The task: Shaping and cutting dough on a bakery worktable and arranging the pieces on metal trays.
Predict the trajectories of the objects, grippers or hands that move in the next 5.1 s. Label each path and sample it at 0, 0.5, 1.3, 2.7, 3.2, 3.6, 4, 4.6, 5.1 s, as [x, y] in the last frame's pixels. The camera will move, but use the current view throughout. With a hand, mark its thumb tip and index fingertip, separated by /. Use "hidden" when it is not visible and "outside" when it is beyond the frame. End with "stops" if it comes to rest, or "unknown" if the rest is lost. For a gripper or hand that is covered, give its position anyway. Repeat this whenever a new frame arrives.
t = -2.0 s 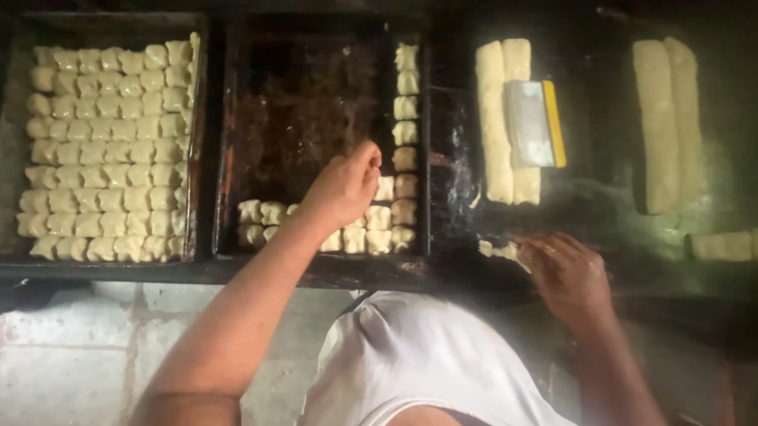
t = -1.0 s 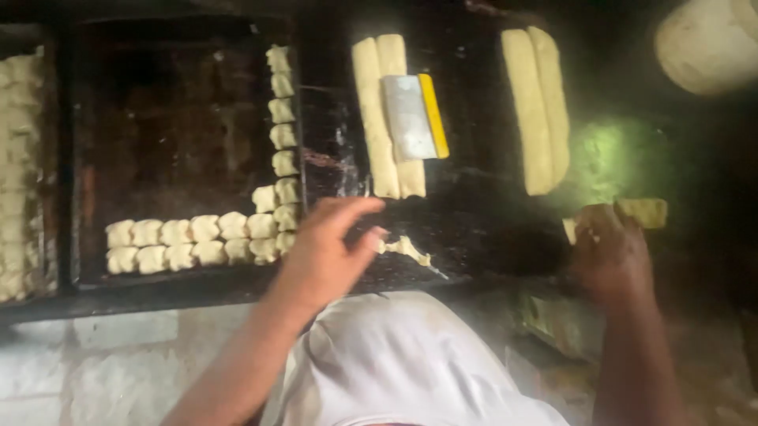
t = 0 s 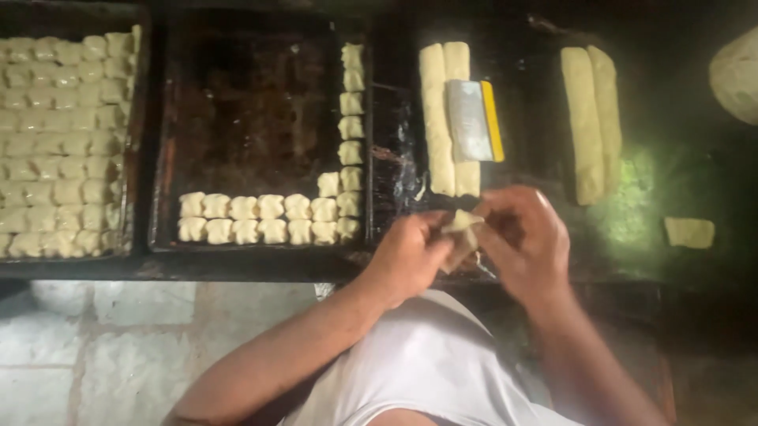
small dough piece: [462, 231] [430, 235] [450, 254] [419, 218] [363, 185] [387, 194] [386, 212] [385, 233] [318, 187]
left hand: [459, 248]/[473, 228] [425, 230]/[431, 216] [438, 262]/[431, 222] [438, 228]/[444, 209] [378, 192]/[371, 168] [404, 202]/[406, 179] [404, 226]/[396, 195] [282, 205]/[278, 181] [260, 196]/[246, 164]
right hand: [479, 236]/[483, 207] [455, 243]/[462, 223] [459, 246]/[468, 234] [449, 239]/[451, 236] [441, 250]/[437, 226] [433, 223]/[430, 217] [416, 221]/[407, 198] [405, 232]/[408, 205] [337, 204]/[343, 177]

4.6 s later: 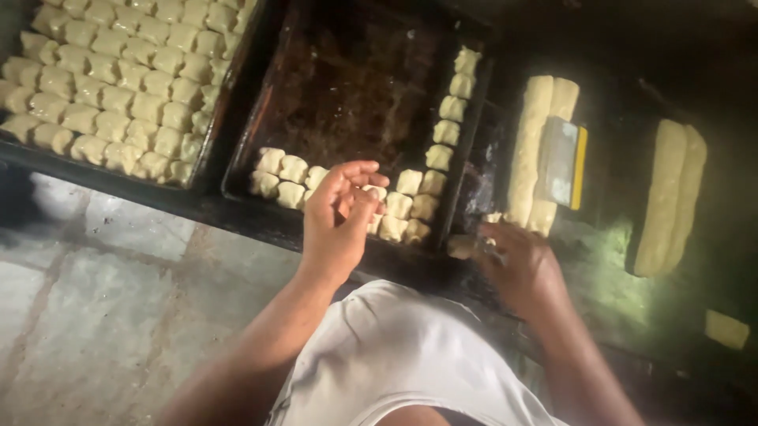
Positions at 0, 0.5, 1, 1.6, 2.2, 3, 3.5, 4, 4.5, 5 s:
dough scraper with yellow handle: [563, 163] [563, 163] [563, 163] [541, 145] [568, 251] [617, 250] [603, 250] [643, 250] [644, 211] [681, 244]
small dough piece: [462, 246] [429, 190] [398, 173] [523, 258] [538, 252] [397, 147] [380, 170] [386, 160] stops
left hand: [375, 194]/[376, 169] [353, 179]/[351, 143] [391, 185]/[404, 160] [518, 264]/[530, 248] [536, 258]/[541, 243] [404, 157]/[409, 136] [379, 176]/[383, 163] [396, 171]/[401, 144] [443, 192]/[450, 163] [504, 245]/[512, 222]
right hand: [472, 248]/[481, 222] [425, 206]/[441, 182] [532, 169]/[554, 146] [541, 134]/[581, 114] [557, 235]/[577, 218] [637, 235]/[648, 222] [626, 240]/[630, 230] [641, 235]/[652, 229] [647, 197]/[668, 194] [651, 245]/[658, 229]

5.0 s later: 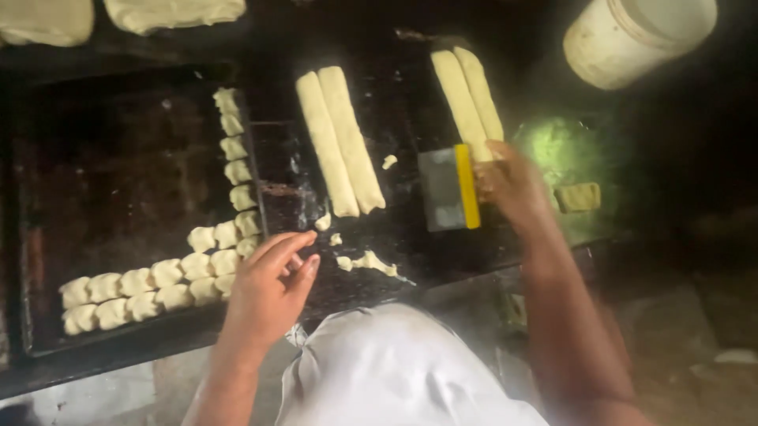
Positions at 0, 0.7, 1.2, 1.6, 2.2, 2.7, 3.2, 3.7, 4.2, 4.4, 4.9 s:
dough scraper with yellow handle: [450, 187] [450, 187] [418, 160] [417, 197] [447, 193] [453, 202] stops
small dough piece: [578, 196] [487, 212] [400, 215] [396, 225] [369, 228] [360, 227] [382, 231] [347, 233] [260, 233] [268, 234] [297, 232]
ragged dough scrap: [370, 263] [370, 263] [370, 263] [370, 263] [370, 263] [370, 263] [370, 263] [370, 263] [370, 263] [370, 263] [332, 280]
left hand: [317, 262]/[312, 237] [429, 253]/[422, 225] [404, 223]/[400, 218] [397, 228]/[386, 224] [371, 235]/[363, 221] [366, 234]/[374, 220] [365, 244]/[370, 236] [347, 255]/[355, 235] [255, 244]/[256, 222] [260, 246]/[257, 224] [289, 240]/[289, 224]
right hand: [490, 169]/[491, 151] [498, 209]/[501, 194] [413, 189]/[432, 128] [434, 215]/[445, 193] [452, 172]/[459, 145] [372, 236]/[373, 222] [388, 225]/[384, 220] [361, 263]/[361, 243] [351, 243]/[346, 233] [332, 252]/[326, 240] [338, 286]/[333, 280]

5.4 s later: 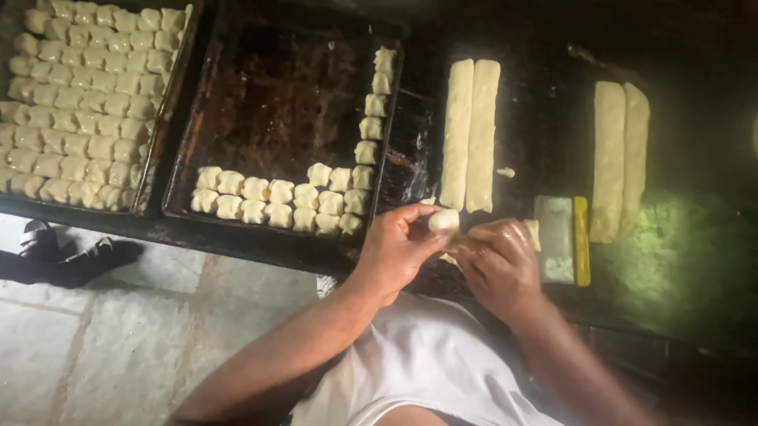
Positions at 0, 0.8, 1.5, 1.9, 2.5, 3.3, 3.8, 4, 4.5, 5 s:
long dough strip: [483, 136] [483, 136] [483, 136] [483, 136] [483, 136] [483, 136] [483, 136] [483, 136] [483, 136] [551, 287]
small dough piece: [443, 221] [441, 241] [324, 176] hidden hidden [322, 169] stops
ragged dough scrap: [450, 258] [450, 258] [450, 258] [450, 258] [450, 258] [457, 210] [550, 215] [557, 123] [473, 76] [539, 116]
left hand: [447, 236]/[451, 214] [375, 203]/[374, 175] [268, 175]/[260, 153] [311, 180]/[319, 161] [335, 184]/[340, 170] [395, 195]/[395, 175] [403, 204]/[401, 184] [403, 212]/[400, 189] [428, 223]/[425, 195] [482, 235]/[507, 222]
right hand: [456, 250]/[464, 238] [451, 229]/[449, 221] [323, 178]/[323, 157] [350, 185]/[348, 172] [499, 208]/[499, 199] [461, 220]/[457, 210] [570, 210]/[560, 196] [580, 115]/[586, 91] [476, 99]/[480, 80] [629, 292]/[625, 271]

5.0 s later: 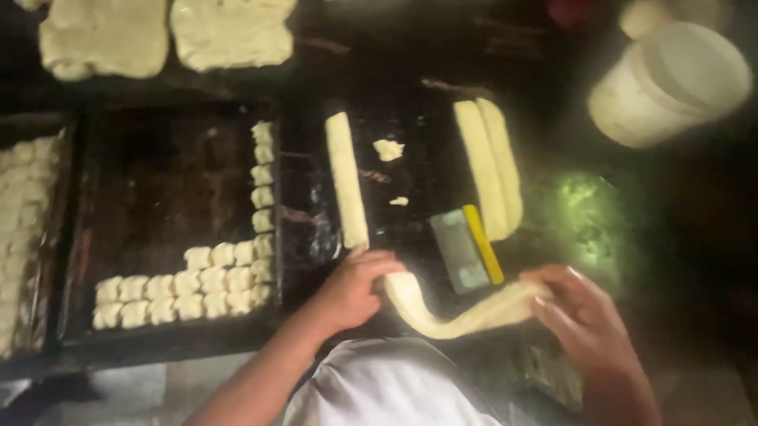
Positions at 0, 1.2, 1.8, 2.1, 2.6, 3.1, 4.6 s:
dough scraper with yellow handle: [467, 248] [467, 248] [467, 248] [467, 248] [467, 248] [467, 248] [475, 322]
long dough strip: [462, 324] [527, 284] [530, 292] [528, 294] [510, 292] [500, 293] [473, 291]
left hand: [384, 290]/[404, 271] [474, 293]/[475, 281] [463, 300]/[467, 291] [451, 300]/[454, 290] [429, 301]/[430, 292] [405, 308]/[403, 292] [315, 294]/[309, 282]
right hand: [528, 310]/[520, 288] [585, 293]/[594, 267] [541, 303]/[548, 276] [507, 314]/[515, 287] [459, 322]/[463, 296] [423, 336]/[425, 308] [484, 305]/[503, 280]

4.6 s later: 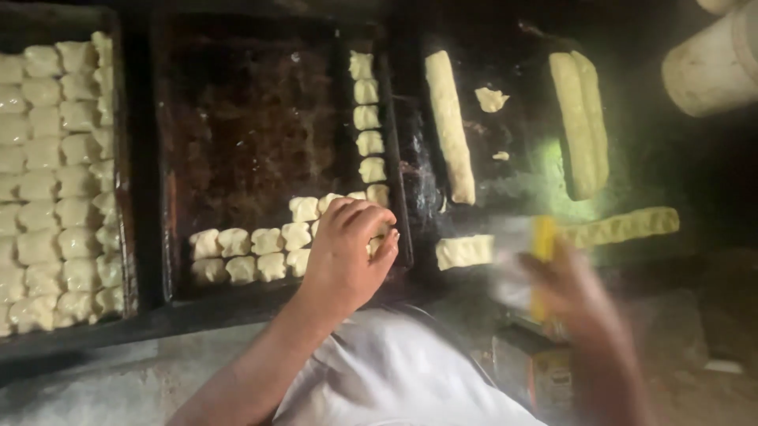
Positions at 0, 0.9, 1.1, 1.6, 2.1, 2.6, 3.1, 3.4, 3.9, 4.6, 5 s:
dough scraper with yellow handle: [525, 266] [572, 217] [594, 217] [652, 190] [636, 162] [647, 158] stops
small dough piece: hidden [423, 245] [423, 245] [423, 245] [418, 249] [452, 224] [375, 226] [406, 217] [434, 236] [461, 226] [436, 224]
left hand: [394, 235]/[390, 221] [418, 237]/[418, 221] [423, 238]/[424, 221] [424, 243]/[422, 224] [418, 247]/[418, 228] [450, 235]/[441, 215] [381, 234]/[385, 224] [417, 246]/[414, 229] [425, 223]/[435, 213] [476, 257]/[459, 220] [454, 239]/[452, 220]
right hand: [533, 251]/[550, 226] [562, 234]/[572, 216] [574, 226]/[578, 218] [646, 202]/[657, 201] [658, 139]/[689, 120] [474, 233]/[466, 216] [469, 164]/[467, 155] [424, 224]/[426, 212] [448, 255]/[447, 227] [473, 226]/[468, 212] [463, 265]/[468, 243]

